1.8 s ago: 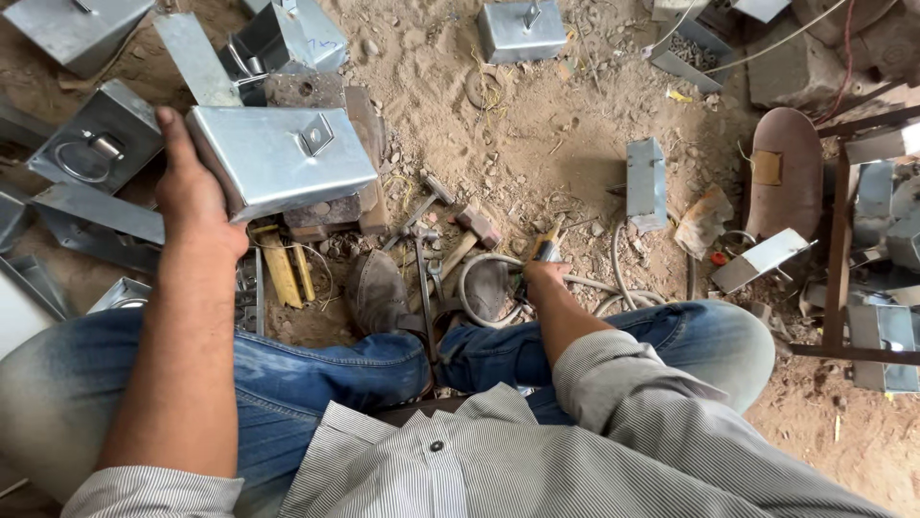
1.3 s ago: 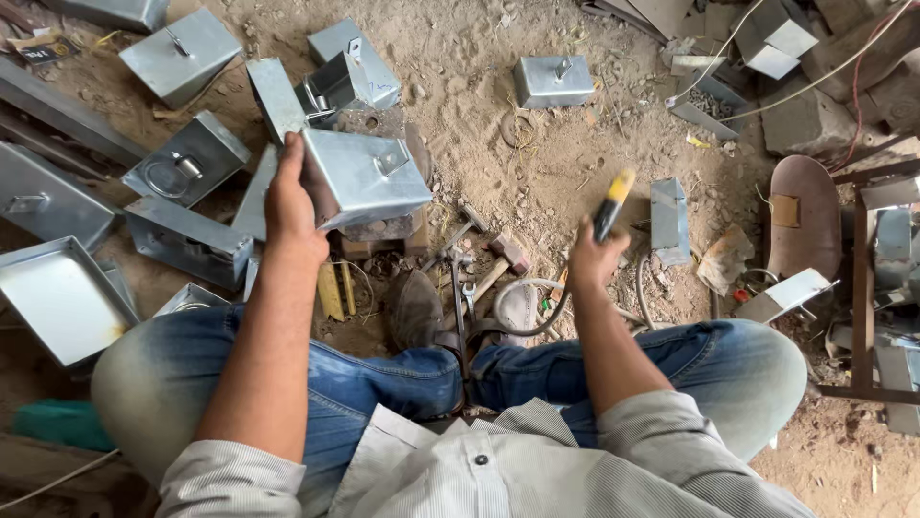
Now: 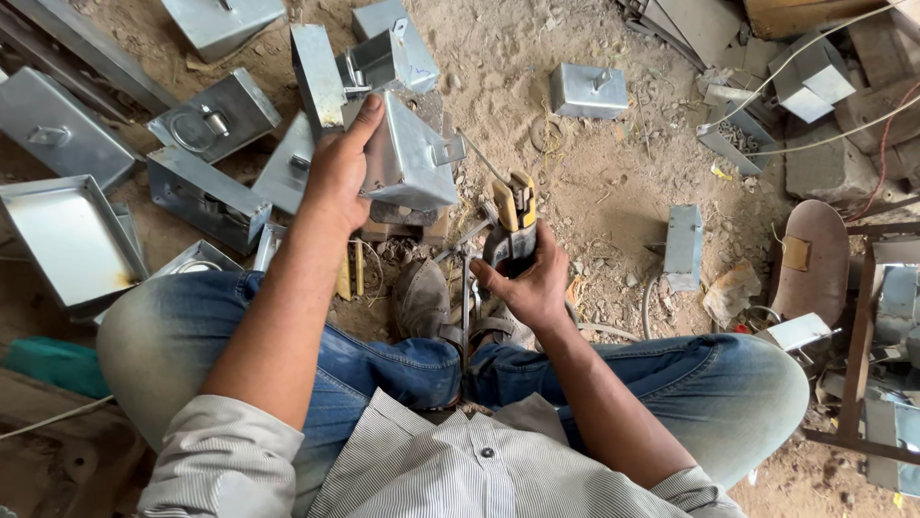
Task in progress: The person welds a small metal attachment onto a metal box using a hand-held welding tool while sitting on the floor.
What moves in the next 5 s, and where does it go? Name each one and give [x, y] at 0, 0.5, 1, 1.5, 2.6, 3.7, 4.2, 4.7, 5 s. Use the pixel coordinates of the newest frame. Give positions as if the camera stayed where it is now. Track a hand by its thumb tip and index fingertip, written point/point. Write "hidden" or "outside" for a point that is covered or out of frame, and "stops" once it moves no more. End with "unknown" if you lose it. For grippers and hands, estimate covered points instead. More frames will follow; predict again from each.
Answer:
left hand: [370, 104]/[381, 134] [392, 111]/[391, 140] [393, 109]/[397, 130] [394, 108]/[391, 143] [390, 107]/[392, 133] [393, 108]/[398, 131] [394, 111]/[395, 116] [392, 113]/[396, 132] [389, 112]/[389, 108]
right hand: [472, 266]/[503, 234] [467, 268]/[498, 242] [468, 269]/[495, 242] [472, 270]/[497, 242] [469, 272]/[493, 252] [472, 266]/[502, 236] [477, 267]/[502, 231] [473, 269]/[499, 243] [473, 271]/[494, 252]

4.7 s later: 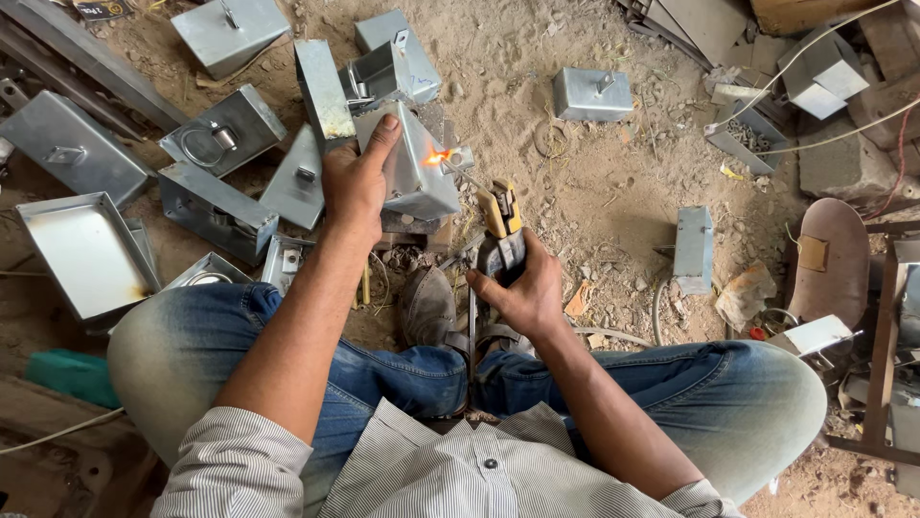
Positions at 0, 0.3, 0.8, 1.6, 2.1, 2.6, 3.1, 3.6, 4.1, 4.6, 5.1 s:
galvanized metal box with tab: [411, 161] [411, 158] [410, 157] [407, 158] [406, 162] [408, 157] [408, 160] [384, 178] [364, 185] stops
yellow and black welding electrode holder: [505, 236] [505, 236] [515, 241] [500, 234] [501, 238] [526, 238] [526, 240] [534, 235] [467, 223] [443, 232] [439, 237]
left hand: [389, 125]/[394, 143] [384, 124]/[385, 120] [386, 126]/[384, 119] [387, 120]/[393, 137] [388, 121]/[396, 138] [387, 120]/[392, 128] [387, 125]/[395, 145] [310, 132]/[328, 156] [279, 168]/[319, 170] [286, 170]/[316, 176] [301, 173]/[329, 176]
right hand: [473, 276]/[499, 249] [473, 278]/[494, 258] [478, 271]/[500, 250] [468, 274]/[496, 246] [471, 279]/[498, 249] [483, 271]/[508, 245] [483, 271]/[508, 249] [494, 266]/[515, 250] [437, 242]/[446, 238] [414, 259]/[422, 249] [413, 265]/[418, 251]

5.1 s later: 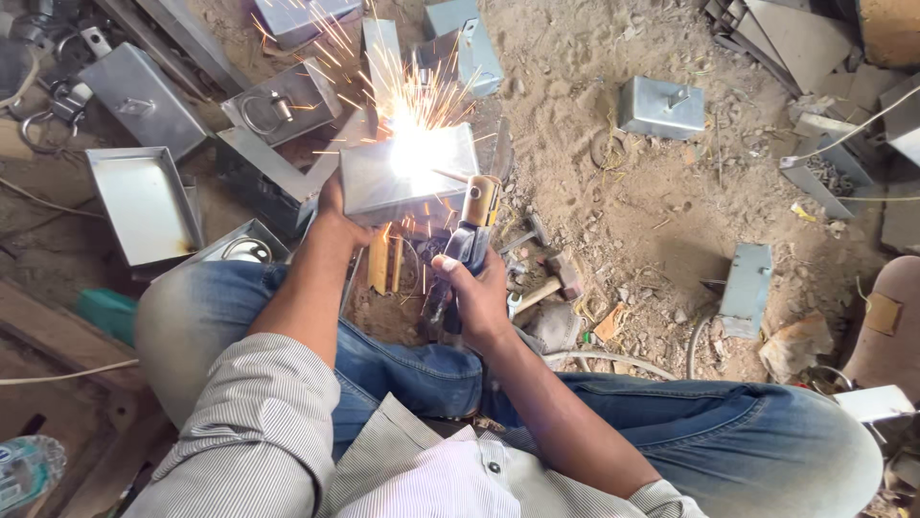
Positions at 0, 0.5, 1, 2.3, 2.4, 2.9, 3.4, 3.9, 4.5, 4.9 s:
galvanized metal box with tab: [408, 171] [409, 171] [408, 167] [406, 171] [405, 172] [406, 171] [406, 172] [427, 166] [440, 156] [441, 158]
yellow and black welding electrode holder: [470, 236] [476, 227] [470, 228] [477, 229] [473, 230] [471, 230] [466, 233] [523, 213] [510, 223] [506, 222]
left hand: [348, 156]/[374, 162] [345, 155]/[370, 165] [346, 154]/[369, 167] [341, 159]/[368, 166] [344, 158]/[370, 165] [340, 160]/[366, 169] [343, 159]/[368, 169] [341, 159]/[379, 159] [359, 151]/[387, 146] [362, 156]/[385, 166]
right hand: [440, 261]/[447, 247] [441, 255]/[458, 247] [435, 256]/[452, 246] [444, 258]/[456, 246] [441, 258]/[455, 247] [439, 260]/[448, 244] [432, 269]/[458, 245] [477, 241]/[502, 230] [468, 251]/[495, 233] [466, 250]/[494, 232]

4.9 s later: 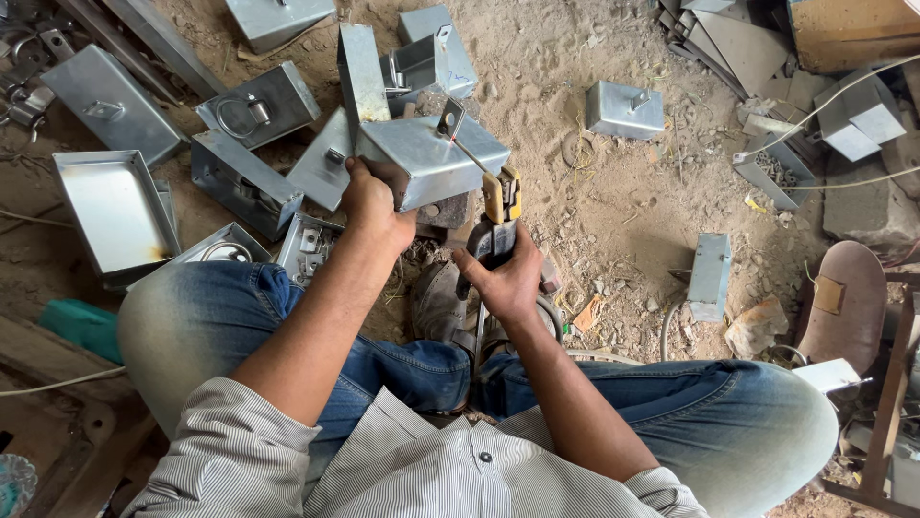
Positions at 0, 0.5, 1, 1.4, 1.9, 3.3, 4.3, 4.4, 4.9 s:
left hand: [349, 163]/[372, 172] [346, 161]/[373, 170] [349, 167]/[374, 168] [352, 169]/[372, 169] [347, 164]/[377, 156] [349, 168]/[380, 163] [352, 171]/[380, 164] [353, 167]/[384, 162] [353, 164]/[382, 156]

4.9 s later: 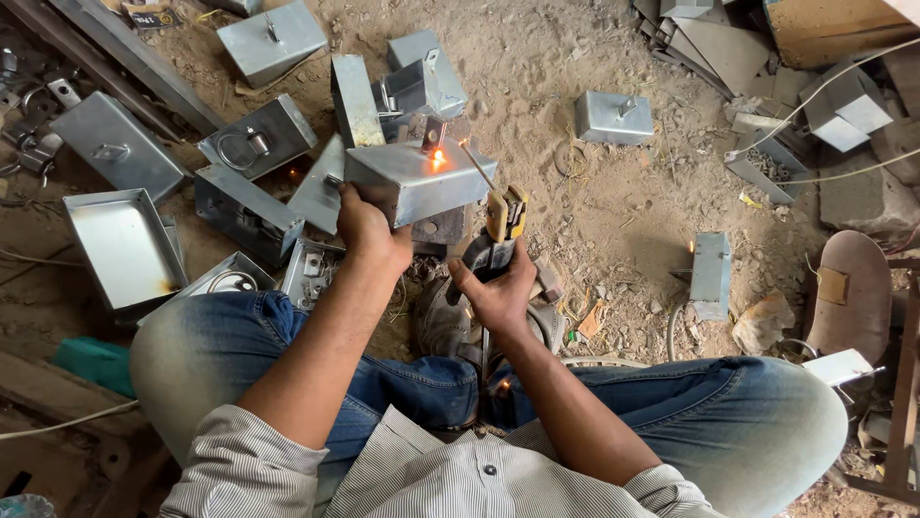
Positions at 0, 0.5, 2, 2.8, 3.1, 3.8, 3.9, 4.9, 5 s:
galvanized metal box with tab: [420, 181] [398, 184] [419, 164] stops
yellow and black welding electrode holder: [500, 240] [515, 243] [489, 242] [490, 241] [486, 241] [516, 239] [518, 237] [489, 242] [515, 239]
left hand: [343, 185]/[371, 175] [324, 168]/[351, 169] [342, 144]/[363, 186] [343, 147]/[363, 196] [338, 150]/[367, 201] [342, 146]/[354, 188] [343, 147]/[360, 196] [343, 148]/[361, 187] [347, 148]/[362, 197]
right hand: [454, 260]/[480, 239] [465, 262]/[491, 245] [463, 278]/[478, 264] [454, 280]/[481, 259] [452, 279]/[471, 264] [470, 270]/[495, 252] [470, 269]/[495, 253] [451, 277]/[475, 262] [467, 264]/[493, 251]

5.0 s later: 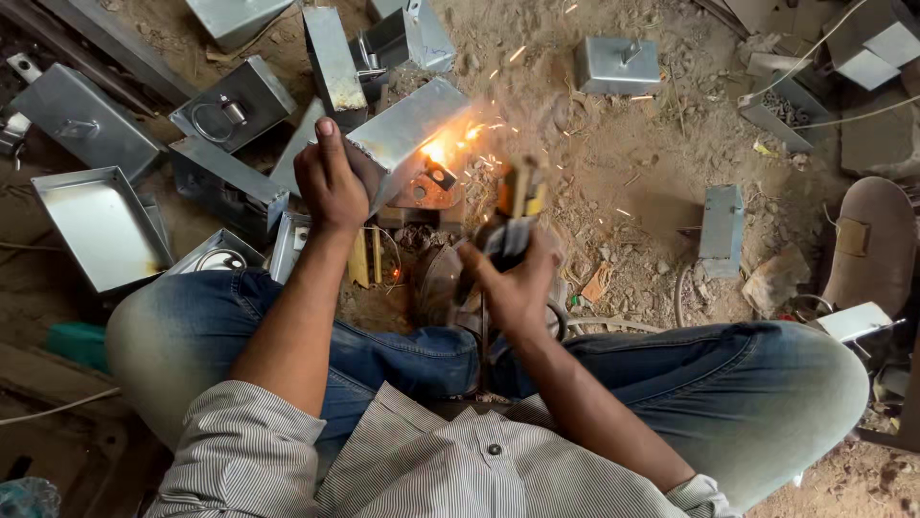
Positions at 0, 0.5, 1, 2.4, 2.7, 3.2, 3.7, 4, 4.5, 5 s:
galvanized metal box with tab: [407, 140] [412, 138] [409, 141] [402, 131] [413, 145] [425, 133] [422, 140] stops
yellow and black welding electrode holder: [513, 219] [533, 210] [533, 211] [546, 214] [536, 218] [507, 223] [513, 198] [497, 189] stops
left hand: [327, 123]/[348, 175] [329, 115]/[354, 173] [308, 115]/[346, 168] [291, 116]/[349, 113] [316, 102]/[351, 124] [362, 112]/[358, 110] [461, 243]/[451, 192] [484, 270]/[472, 232] [480, 270]/[465, 237] [479, 271]/[463, 234]
right hand: [462, 247]/[490, 232] [479, 237]/[509, 221] [478, 237]/[507, 222] [486, 232]/[518, 222] [479, 241]/[512, 228] [456, 254]/[486, 234] [467, 233]/[498, 212] [463, 221]/[490, 202] stops

